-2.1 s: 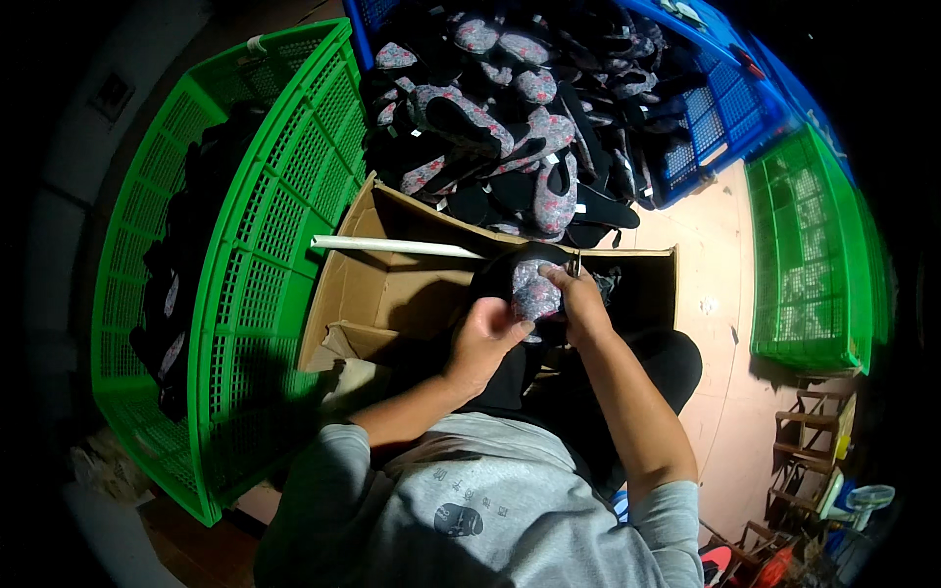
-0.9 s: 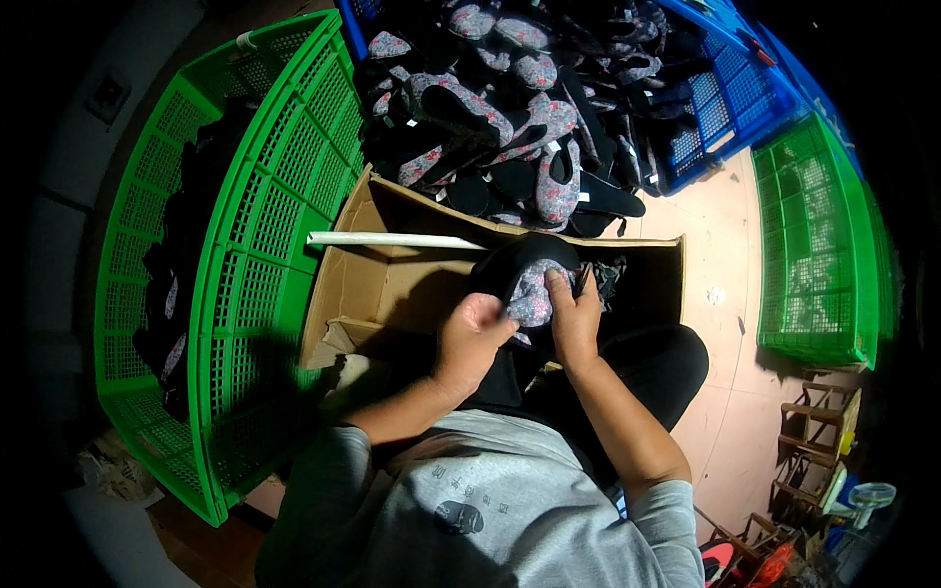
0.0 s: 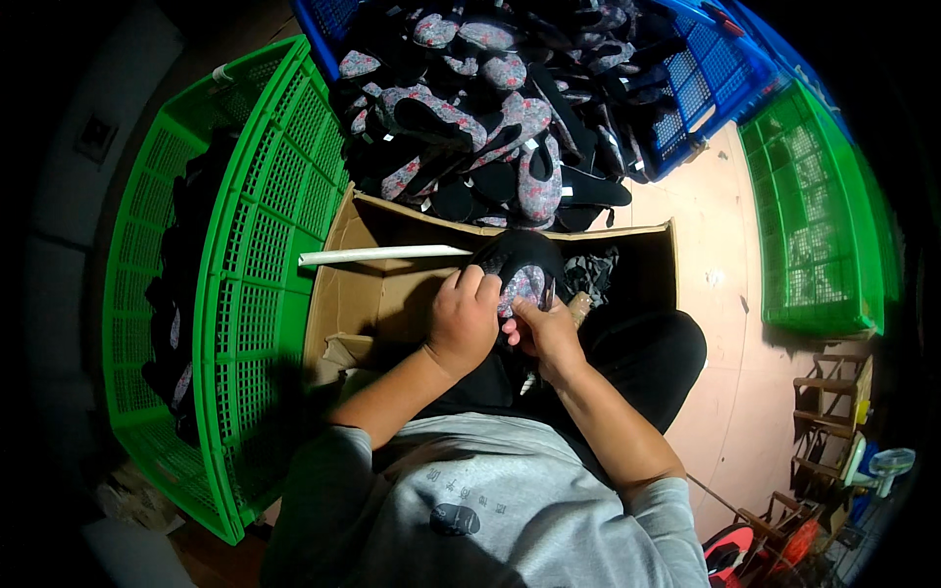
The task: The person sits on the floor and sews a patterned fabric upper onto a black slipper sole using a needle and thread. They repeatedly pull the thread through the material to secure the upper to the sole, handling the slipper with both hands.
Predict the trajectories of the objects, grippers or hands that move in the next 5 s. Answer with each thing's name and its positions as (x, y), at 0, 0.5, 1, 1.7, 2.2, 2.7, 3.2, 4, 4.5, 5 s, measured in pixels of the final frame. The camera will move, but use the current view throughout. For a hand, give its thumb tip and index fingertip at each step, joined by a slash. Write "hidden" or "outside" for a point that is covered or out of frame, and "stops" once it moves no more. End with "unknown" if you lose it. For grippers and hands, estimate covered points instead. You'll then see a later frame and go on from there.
black slipper with floral lining: (518, 294) (523, 292) (520, 294) (511, 280) (507, 278) (511, 284) (512, 285) (507, 298) (484, 289) (488, 287)
small thread snips: (547, 298) (552, 306) (568, 278) (540, 293) (535, 284) (546, 291) hidden hidden hidden hidden
left hand: (488, 295)/(494, 288) (524, 318)/(524, 285) (517, 321)/(518, 291) (501, 255)/(495, 246) (493, 241)/(492, 240) (491, 261)/(499, 253) (456, 220)/(462, 193) (463, 226)/(461, 199) (426, 218)/(432, 215) (412, 212)/(425, 212)
right hand: (515, 296)/(516, 304) (529, 306)/(522, 313) (548, 300)/(569, 270) (526, 303)/(541, 293) (525, 290)/(534, 285) (535, 300)/(545, 298) (564, 286)/(568, 279) (556, 293)/(560, 286) (551, 303)/(555, 309) (561, 291)/(559, 306)

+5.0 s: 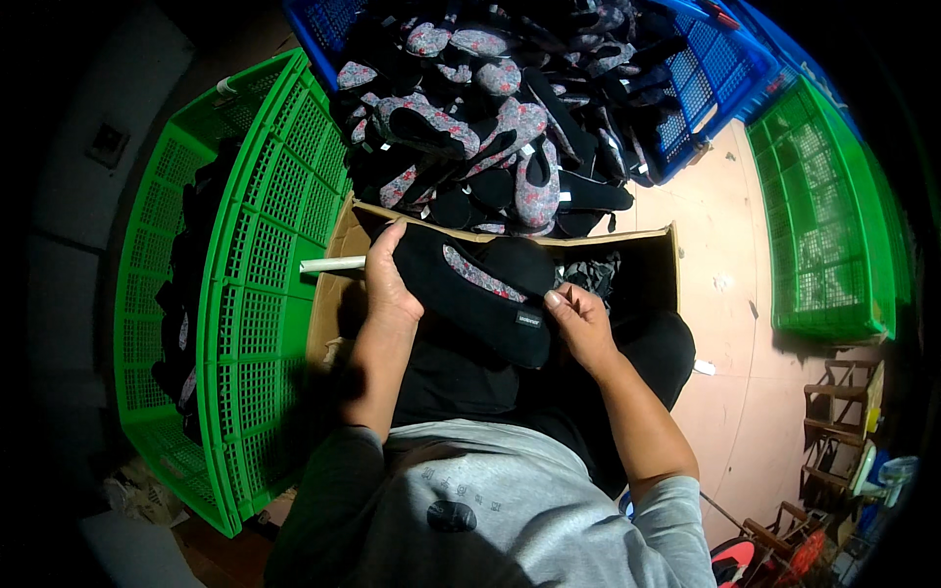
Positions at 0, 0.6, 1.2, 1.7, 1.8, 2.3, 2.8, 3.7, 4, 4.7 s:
black slipper with floral lining: (473, 294) (479, 297) (496, 288) (503, 286) (507, 288) (497, 297) (501, 299) (555, 215) (526, 293) (505, 303)
small thread snips: hidden hidden (614, 268) (622, 272) (627, 275) (623, 268) (628, 269) (637, 271) (638, 270) (636, 278)
left hand: (400, 221)/(413, 220) (402, 218)/(418, 219) (412, 217)/(423, 218) (417, 223)/(425, 222) (418, 224)/(423, 223) (422, 229)/(432, 207) (452, 231)/(454, 212) (489, 224)/(498, 251) (546, 302)/(542, 304) (590, 317)/(580, 325)
right hand: (547, 298)/(546, 313) (554, 287)/(548, 299) (593, 265)/(583, 277) (606, 261)/(597, 274) (610, 262)/(603, 276) (599, 262)/(593, 267) (538, 304)/(548, 300) (614, 259)/(608, 262) (620, 260)/(608, 259) (624, 274)/(608, 268)

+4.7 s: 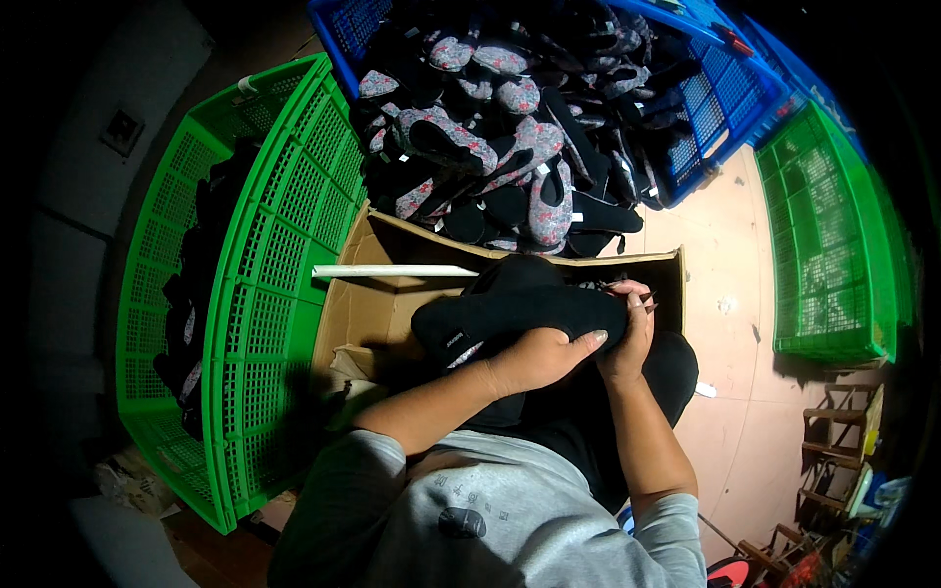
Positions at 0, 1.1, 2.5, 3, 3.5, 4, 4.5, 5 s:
black slipper with floral lining: (518, 319) (524, 332) (550, 298) (550, 303) (549, 304) (577, 290) (591, 291) (598, 292)
left hand: (600, 336)/(589, 344) (610, 362)/(585, 371) (507, 248)/(555, 240) (507, 249)/(553, 242) (505, 248)/(556, 245) (539, 262)/(569, 257) (566, 322)/(577, 310) (564, 340)/(569, 323)
right hand: (634, 296)/(618, 289) (638, 287)/(628, 284) (568, 331)/(552, 283) (570, 328)/(556, 276) (568, 322)/(556, 277) (591, 293)/(577, 265) (622, 270)/(579, 272) (622, 272)/(595, 273)

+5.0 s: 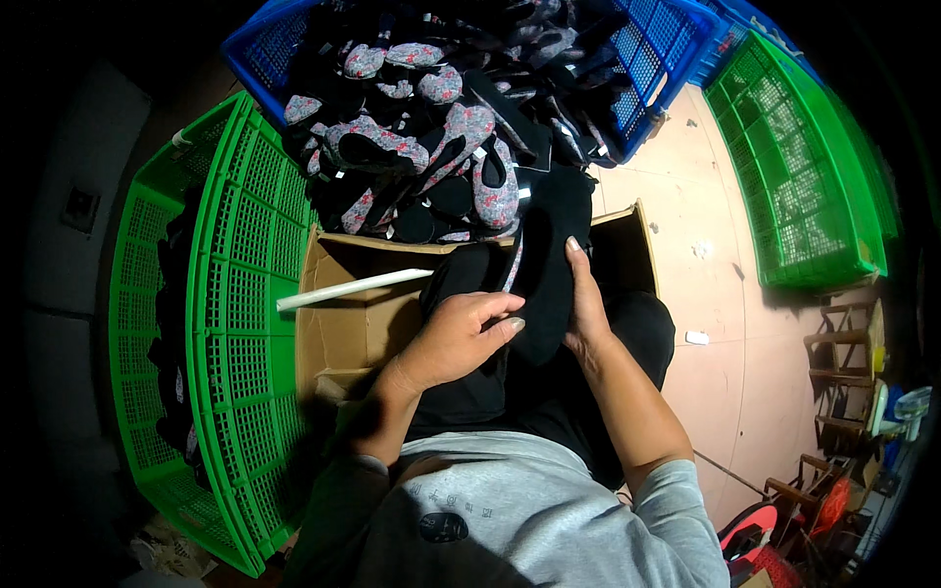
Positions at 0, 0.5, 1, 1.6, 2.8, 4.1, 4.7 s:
black slipper with floral lining: (548, 268) (555, 266) (556, 256) (562, 252) (368, 203) hidden hidden
black slipper with floral lining: (375, 147) (375, 147) (375, 147) (375, 147) (375, 147) (380, 150) (449, 350)
small thread snips: hidden hidden hidden hidden (568, 258) (566, 263) (552, 274)
left hand: (518, 326)/(522, 306) (539, 346)/(538, 320) (485, 281)/(492, 268) (511, 295)/(546, 296) (366, 233)/(400, 234) (398, 187)/(383, 158) (461, 350)/(457, 342)
right hand: (571, 242)/(544, 248) (584, 239)/(548, 243) (593, 237)/(546, 234) (603, 239)/(553, 232) (547, 258)/(537, 259) (541, 267)/(527, 262) (523, 283)/(510, 266)

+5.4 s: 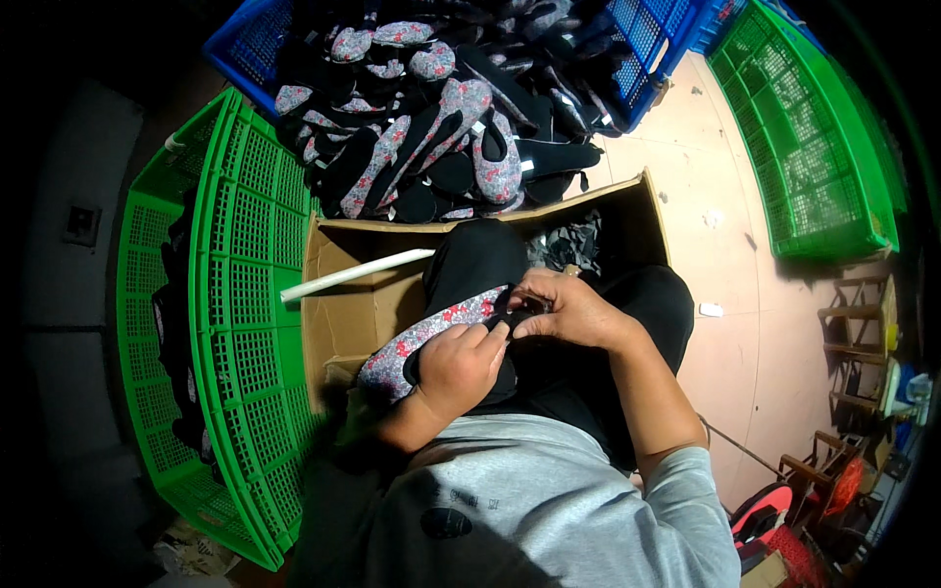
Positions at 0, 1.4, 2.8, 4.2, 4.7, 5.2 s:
black slipper with floral lining: (437, 344) (440, 342) (438, 347) (464, 363) (438, 347) (442, 366)
small thread snips: (532, 303) (606, 243) (560, 251) (546, 288) (525, 280) (520, 284)
left hand: (502, 348)/(504, 329) (507, 355)/(508, 335) (513, 362)/(517, 343) (519, 326)/(513, 316) (466, 294)/(452, 302) (482, 300)/(468, 309)
right hand: (519, 335)/(517, 306) (578, 252)/(581, 269) (533, 267)/(544, 271) (543, 307)/(548, 292) (519, 302)/(513, 281) (500, 298)/(507, 299)

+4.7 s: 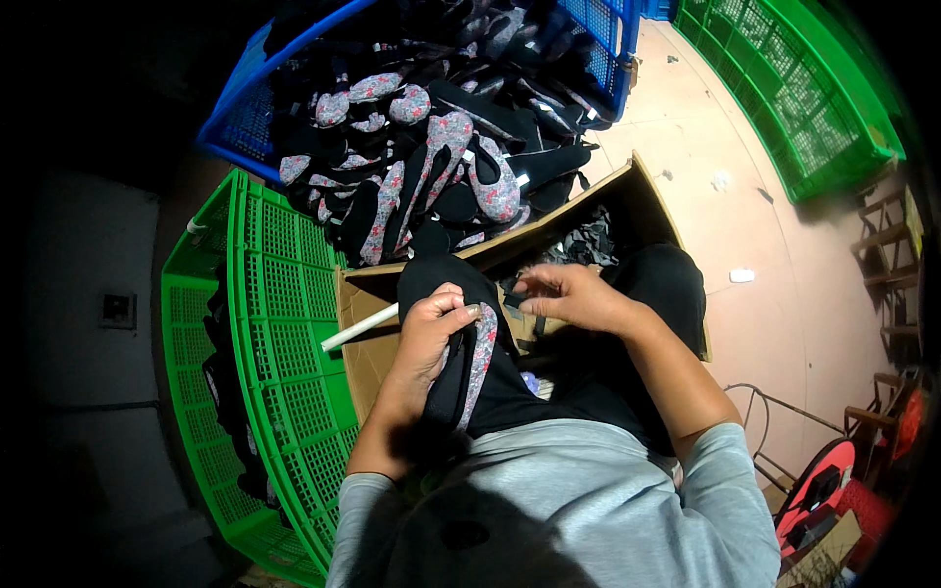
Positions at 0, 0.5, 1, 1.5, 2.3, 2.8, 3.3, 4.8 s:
black slipper with floral lining: (462, 367) (470, 385) (475, 377) (470, 380) stops
small thread snips: (529, 290) (527, 295) (556, 276) (523, 329) (511, 318) (510, 316) (510, 316) (522, 306)
left hand: (476, 314)/(464, 324) (493, 316)/(484, 327) (498, 313)/(499, 318) (496, 301)/(499, 307) (502, 300)/(506, 306) (504, 301)/(508, 305) (506, 302)/(509, 306) (479, 293)/(492, 302)
right hand: (527, 311)/(519, 293) (511, 311)/(518, 311) (536, 278)/(526, 280) (528, 326)/(533, 334) (515, 323)/(523, 330) (513, 322)/(523, 329) (513, 322)/(526, 329) (526, 302)/(534, 317)

